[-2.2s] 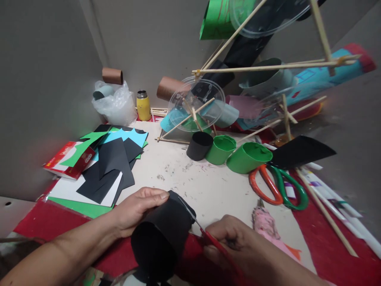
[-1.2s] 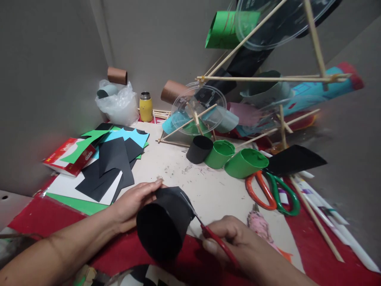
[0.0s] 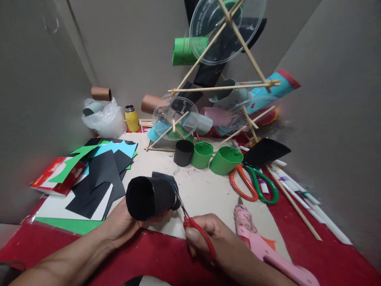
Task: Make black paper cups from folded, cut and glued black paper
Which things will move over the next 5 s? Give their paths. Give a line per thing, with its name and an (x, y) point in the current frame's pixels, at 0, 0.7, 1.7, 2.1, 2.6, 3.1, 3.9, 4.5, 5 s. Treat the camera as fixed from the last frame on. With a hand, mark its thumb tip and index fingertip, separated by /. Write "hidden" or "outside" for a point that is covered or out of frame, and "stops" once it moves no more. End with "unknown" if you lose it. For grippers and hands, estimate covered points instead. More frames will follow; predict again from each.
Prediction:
black paper cup: (151, 197) (153, 198) (151, 199) (152, 202) (152, 208) (152, 206) (152, 210) (155, 213) (154, 216)
left hand: (158, 200)/(162, 196) (158, 207)/(166, 203) (159, 205)/(166, 204) (160, 208)/(166, 205) (159, 205)/(164, 187) (158, 202)/(163, 183) (158, 203)/(165, 183) (157, 204)/(160, 182) (157, 208)/(160, 187)
right hand: (183, 227)/(195, 257) (181, 228)/(199, 252) (177, 230)/(199, 250) (178, 225)/(202, 247) (177, 234)/(204, 250) (178, 230)/(204, 251) (177, 236)/(206, 253) (176, 237)/(208, 251) (175, 241)/(208, 252)

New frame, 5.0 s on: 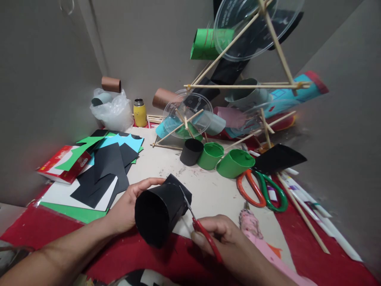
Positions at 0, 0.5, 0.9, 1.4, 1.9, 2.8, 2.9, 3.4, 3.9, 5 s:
black paper cup: (161, 211) (160, 210) (160, 216) (159, 215) (159, 217) (155, 213) (155, 210) (156, 216) (154, 212) (164, 197)
small red-handled scissors: (195, 222) (196, 222) (196, 225) (196, 225) (195, 225) (196, 224) (196, 222) (196, 225) (196, 224) (196, 212)
left hand: (165, 204)/(168, 184) (163, 203)/(167, 182) (164, 203)/(169, 184) (164, 203)/(170, 183) (165, 204)/(171, 183) (160, 194)/(165, 181) (162, 195)/(166, 182) (162, 201)/(166, 184) (160, 193)/(164, 182) (151, 212)/(157, 171)
right hand: (182, 238)/(214, 252) (185, 235)/(216, 254) (183, 243)/(215, 256) (184, 238)/(215, 257) (184, 237)/(216, 256) (183, 241)/(217, 257) (183, 240)/(216, 255) (182, 242)/(216, 254) (184, 243)/(219, 256) (187, 221)/(211, 238)

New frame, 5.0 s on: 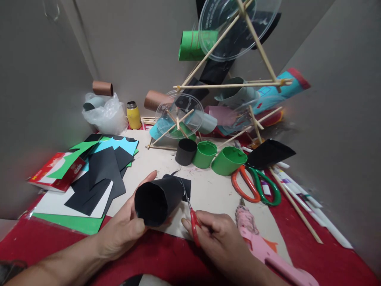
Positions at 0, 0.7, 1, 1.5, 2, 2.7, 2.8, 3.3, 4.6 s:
black paper cup: (158, 200) (158, 204) (156, 205) (156, 204) (155, 206) (154, 206) (153, 205) (156, 211) (157, 211)
small red-handled scissors: (192, 213) (193, 216) (193, 217) (194, 217) (195, 218) (196, 218) (196, 218) (195, 218) (198, 219)
left hand: (144, 218)/(152, 174) (140, 225)/(158, 180) (143, 223)/(162, 182) (144, 223)/(161, 181) (141, 228)/(160, 179) (141, 226)/(160, 179) (139, 223)/(160, 180) (142, 235)/(164, 182) (141, 223)/(161, 180)
right hand: (184, 222)/(208, 239) (180, 229)/(205, 243) (180, 233)/(204, 245) (183, 229)/(211, 245) (181, 232)/(214, 246) (182, 234)/(219, 244) (183, 233)/(220, 245) (181, 230)/(215, 246) (186, 237)/(219, 249)

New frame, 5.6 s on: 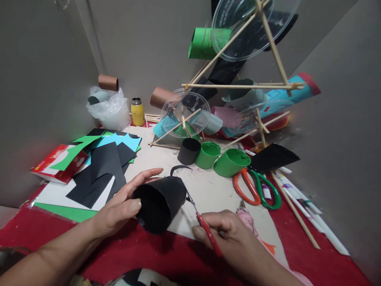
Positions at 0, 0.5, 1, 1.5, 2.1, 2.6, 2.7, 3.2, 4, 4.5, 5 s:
left hand: (140, 203)/(162, 172) (139, 194)/(158, 167) (146, 199)/(163, 174) (146, 197)/(161, 170) (156, 206)/(163, 176) (152, 202)/(165, 189) (151, 203)/(165, 190) (154, 203)/(165, 182) (160, 224)/(166, 181) (167, 228)/(170, 183) (168, 226)/(168, 180)

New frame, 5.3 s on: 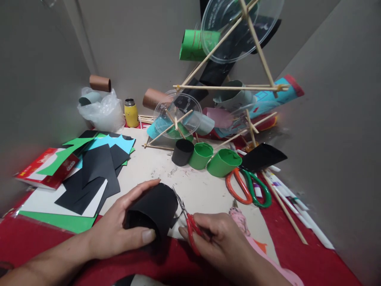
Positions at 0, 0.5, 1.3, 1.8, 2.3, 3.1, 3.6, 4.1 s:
black paper cup: (153, 213) (152, 215) (150, 210) (133, 160) (134, 150) (155, 175) (173, 184) (173, 182)
small red-handled scissors: (188, 218) (187, 218) (191, 213) (173, 224) (157, 238) (235, 258) (223, 202) (266, 203)
ring-shaped black paper offcut: hidden hidden (176, 211) (162, 220) outside hidden hidden hidden
left hand: (159, 233)/(160, 182) (159, 234)/(160, 182) (154, 225)/(157, 180) (118, 166)/(133, 159) (111, 161)/(125, 160) (141, 189)/(152, 187) (175, 177)/(176, 177) (179, 211)/(176, 157)
right hand: (186, 229)/(204, 243) (183, 232)/(206, 245) (189, 220)/(210, 240) (171, 231)/(176, 237) (142, 264)/(142, 254) (207, 269)/(189, 243) (208, 218)/(198, 202) (256, 214)/(234, 206)

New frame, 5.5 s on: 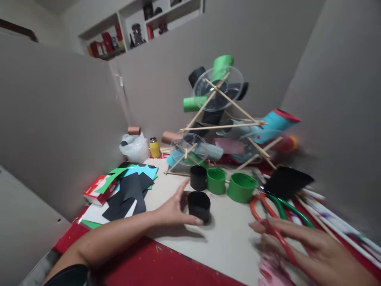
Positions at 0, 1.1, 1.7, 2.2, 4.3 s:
black paper cup: (199, 207) (199, 207) (200, 199) (237, 218) (205, 236)
small red-handled scissors: hidden (276, 221) (285, 222) (310, 243) hidden
left hand: (205, 228)/(190, 179) (215, 230)/(222, 192) (208, 213)/(204, 216) (255, 243)/(257, 236) (213, 198)/(235, 211)

